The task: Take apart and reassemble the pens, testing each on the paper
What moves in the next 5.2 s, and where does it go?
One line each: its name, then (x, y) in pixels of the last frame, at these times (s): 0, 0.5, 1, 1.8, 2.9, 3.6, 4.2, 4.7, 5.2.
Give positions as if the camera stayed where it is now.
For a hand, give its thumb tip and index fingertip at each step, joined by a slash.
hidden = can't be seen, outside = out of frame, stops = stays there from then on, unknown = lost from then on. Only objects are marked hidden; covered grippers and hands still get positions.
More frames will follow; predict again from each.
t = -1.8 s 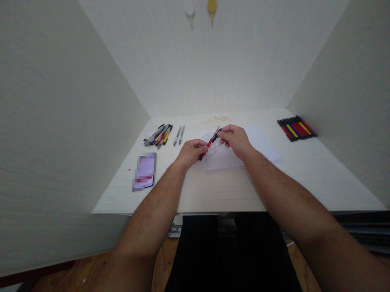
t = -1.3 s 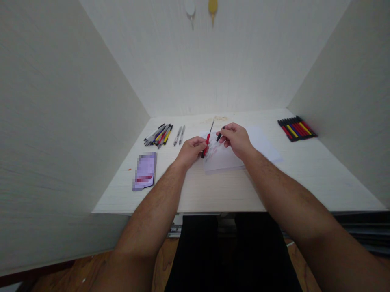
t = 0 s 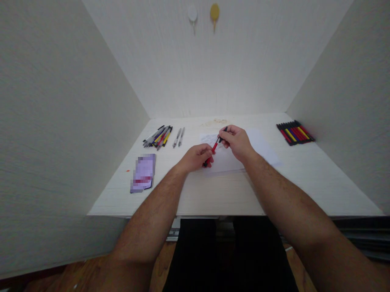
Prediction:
black pen grip tip: (222, 135) (223, 135) (222, 135) (223, 136) (223, 136) (223, 134) (222, 134) (225, 132) (229, 128)
right hand: (219, 133)/(222, 135) (219, 133)/(222, 135) (218, 134)/(221, 135) (219, 133)/(222, 135) (219, 134)/(222, 134) (218, 132)/(222, 133) (218, 133)/(220, 132) (221, 131)/(221, 129) (226, 124)/(226, 123)

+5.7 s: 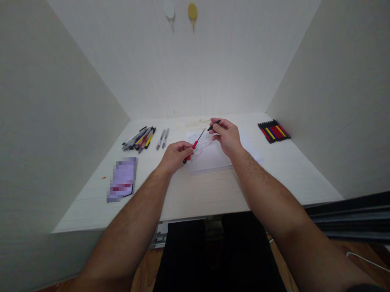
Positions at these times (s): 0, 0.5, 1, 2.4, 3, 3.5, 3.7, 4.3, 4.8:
black pen grip tip: (214, 125) (213, 126) (212, 127) (212, 127) (207, 131) (204, 136) stops
right hand: (211, 124)/(213, 121) (214, 125)/(216, 123) (213, 125)/(216, 123) (213, 125)/(215, 123) (208, 131)/(209, 129) (205, 135)/(206, 131) stops

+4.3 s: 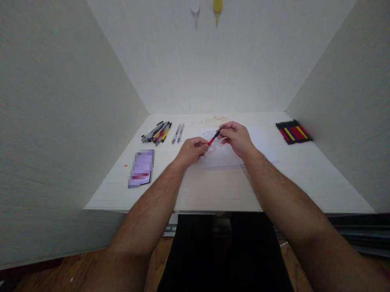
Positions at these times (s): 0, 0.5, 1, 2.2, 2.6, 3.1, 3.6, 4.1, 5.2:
right hand: (220, 132)/(222, 128) (219, 132)/(221, 130) (218, 132)/(221, 130) (215, 132)/(224, 133) (216, 130)/(217, 131) (216, 131)/(218, 134) (215, 131)/(222, 136) (216, 130)/(218, 134) (215, 131)/(222, 137)

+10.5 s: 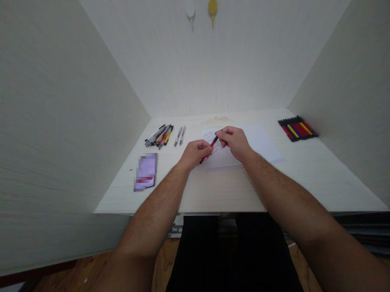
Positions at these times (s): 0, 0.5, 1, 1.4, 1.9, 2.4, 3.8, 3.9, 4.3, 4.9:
red pen barrel with refill: (210, 148) (209, 147) (217, 135) (215, 140) (216, 136) stops
black pen grip tip: (216, 139) (215, 138) (228, 123) stops
left hand: (213, 149)/(211, 151) (214, 148)/(210, 148) (208, 143)/(210, 144) (209, 147)/(212, 144) (208, 146)/(210, 142) (209, 147)/(211, 142) stops
right hand: (215, 132)/(222, 138) (214, 133)/(219, 137) (224, 124)/(227, 127) (221, 126)/(224, 131) (222, 126)/(224, 129) (223, 126)/(224, 126) (223, 126)/(223, 126) (223, 126)/(223, 127) (222, 127)/(223, 129) (220, 129)/(221, 127)

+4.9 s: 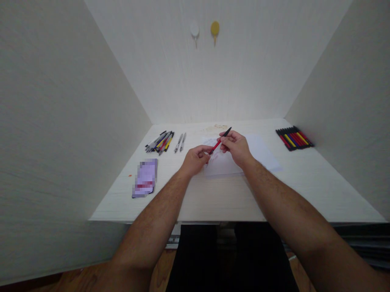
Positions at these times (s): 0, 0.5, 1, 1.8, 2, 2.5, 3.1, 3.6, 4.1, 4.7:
red pen barrel with refill: (218, 144) (231, 139) (235, 136) (233, 141) (233, 141) (234, 140) (236, 139) (232, 142) stops
black pen grip tip: (227, 132) (227, 151) (221, 146) (220, 151) (221, 150) (222, 149) (224, 148) (220, 152) stops
left hand: (210, 157)/(214, 150) (209, 163)/(209, 156) stops
right hand: (221, 138)/(221, 135) (233, 133)/(233, 127) (222, 142)/(222, 145) (224, 148)/(222, 152) (225, 148)/(223, 151) (226, 147)/(224, 150) (227, 146)/(225, 150) (222, 149)/(222, 152) stops

